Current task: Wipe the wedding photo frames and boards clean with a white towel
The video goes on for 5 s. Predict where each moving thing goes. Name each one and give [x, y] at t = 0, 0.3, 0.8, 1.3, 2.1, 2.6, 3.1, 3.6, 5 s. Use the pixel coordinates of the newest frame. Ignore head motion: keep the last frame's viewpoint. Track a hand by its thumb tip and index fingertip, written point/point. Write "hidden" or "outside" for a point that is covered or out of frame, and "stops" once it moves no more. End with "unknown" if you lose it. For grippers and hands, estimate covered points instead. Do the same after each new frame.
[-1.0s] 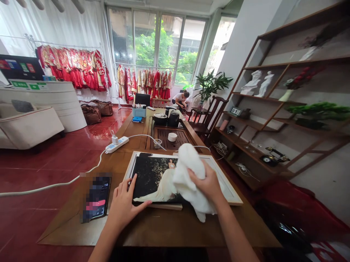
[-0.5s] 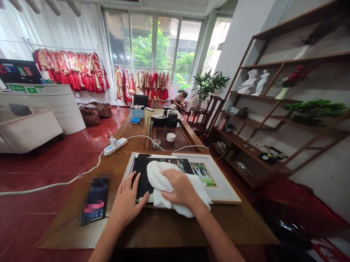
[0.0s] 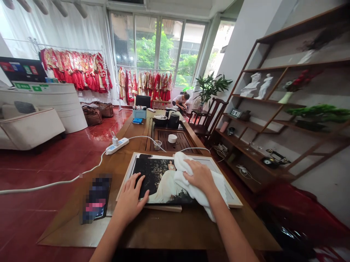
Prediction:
white towel: [198, 182] [178, 189] [199, 182] [180, 197] [188, 201] [209, 199] [195, 198] [190, 192] [170, 184]
right hand: [185, 173]/[183, 162] [166, 191]/[161, 176] [186, 172]/[185, 162] [169, 202]/[161, 185] [176, 204]/[169, 188] [195, 193]/[190, 180] [184, 192]/[180, 178] [177, 187]/[174, 173] [156, 179]/[154, 165]

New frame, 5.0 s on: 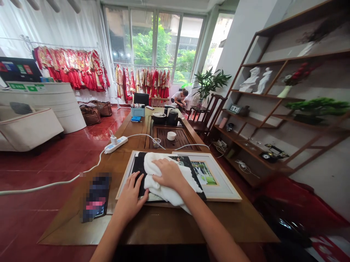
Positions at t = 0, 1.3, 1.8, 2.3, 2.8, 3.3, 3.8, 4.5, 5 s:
white towel: [168, 180] [191, 185] [180, 193] [194, 191] [183, 191] [179, 186] [196, 184] [169, 187] [168, 189]
left hand: [146, 190]/[146, 175] [146, 190]/[145, 175] [146, 190]/[145, 175] [146, 190]/[145, 175] [146, 190]/[145, 175] [146, 190]/[146, 175] [146, 190]/[145, 175] [144, 193]/[144, 174] [139, 201]/[134, 177]
right hand: [155, 176]/[153, 163] [179, 178]/[177, 165] [167, 192]/[163, 177] [181, 183]/[179, 169] [170, 186]/[167, 172] [166, 183]/[164, 169] [184, 172]/[184, 161] [157, 187]/[153, 171] [154, 191]/[150, 175]

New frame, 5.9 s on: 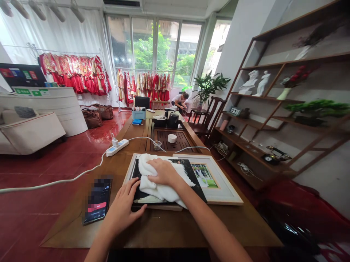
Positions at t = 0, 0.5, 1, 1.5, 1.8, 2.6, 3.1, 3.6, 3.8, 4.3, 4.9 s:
white towel: [162, 180] [187, 182] [168, 199] [194, 185] [182, 191] [193, 186] [169, 196] [195, 185] [192, 186] [172, 198] [194, 186]
right hand: [150, 178]/[148, 165] [175, 174]/[174, 162] [155, 199]/[151, 183] [183, 174]/[183, 163] [169, 186]/[167, 172] [182, 176]/[182, 164] [155, 196]/[152, 179] [184, 171]/[185, 162] [181, 174]/[182, 164] [158, 194]/[155, 178] [183, 174]/[183, 165]

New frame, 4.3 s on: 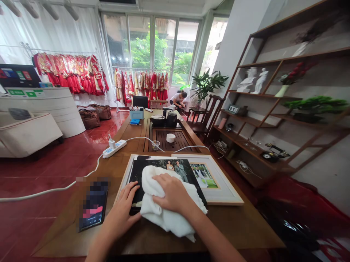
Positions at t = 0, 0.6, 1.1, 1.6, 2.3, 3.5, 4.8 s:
white towel: [170, 201] [193, 188] [168, 208] [200, 191] [178, 212] [166, 201] [173, 188]
right hand: [155, 197]/[152, 180] [181, 175]/[181, 165] [153, 208]/[150, 191] [187, 177]/[187, 167] [165, 208]/[159, 193] [150, 198]/[148, 182] [162, 181]/[160, 167]

